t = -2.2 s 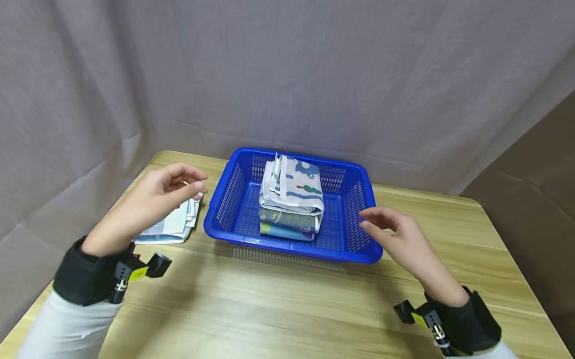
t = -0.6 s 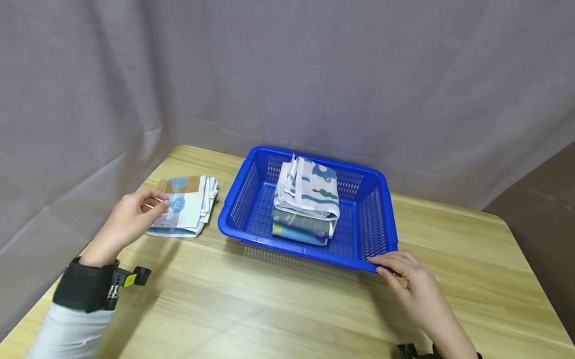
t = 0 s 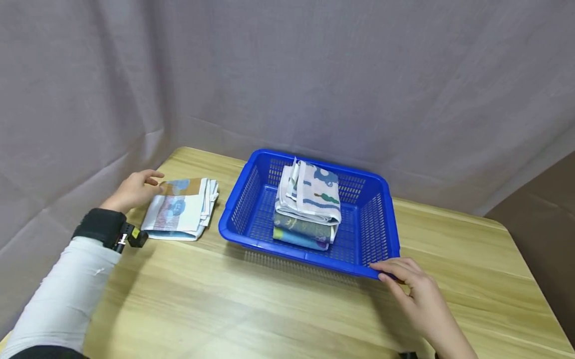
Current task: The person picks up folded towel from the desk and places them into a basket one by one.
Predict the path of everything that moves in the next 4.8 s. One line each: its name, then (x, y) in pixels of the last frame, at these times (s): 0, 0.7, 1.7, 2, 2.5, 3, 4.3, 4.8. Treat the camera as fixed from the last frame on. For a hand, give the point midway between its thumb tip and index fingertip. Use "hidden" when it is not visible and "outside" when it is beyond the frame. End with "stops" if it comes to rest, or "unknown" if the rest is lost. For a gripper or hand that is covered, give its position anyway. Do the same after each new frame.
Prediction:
folded white towel with brown band: (180, 208) (184, 216) (196, 274) (202, 288) (210, 318) (263, 350) outside outside
left hand: (176, 182) (192, 195) (195, 250) (193, 264) (207, 287) (256, 315) (267, 344) (279, 349)
right hand: (384, 268) (385, 269) (383, 268) (383, 268) (384, 267) (384, 268) (371, 356) outside

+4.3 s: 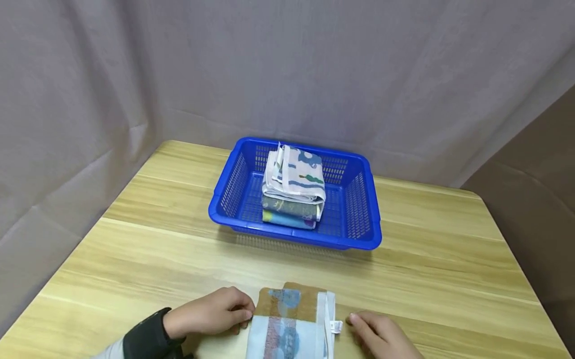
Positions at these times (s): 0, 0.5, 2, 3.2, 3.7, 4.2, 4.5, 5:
folded white towel with brown band: (291, 333) (292, 332) (289, 318) (296, 319) (298, 311) (301, 291) (304, 278) (307, 262)
left hand: (262, 317) (273, 320) (294, 299) (287, 299) (289, 287) (291, 266) (294, 252) (294, 238)
right hand: (359, 319) (332, 330) (324, 300) (336, 295) (344, 286) (344, 268) (347, 257) (347, 243)

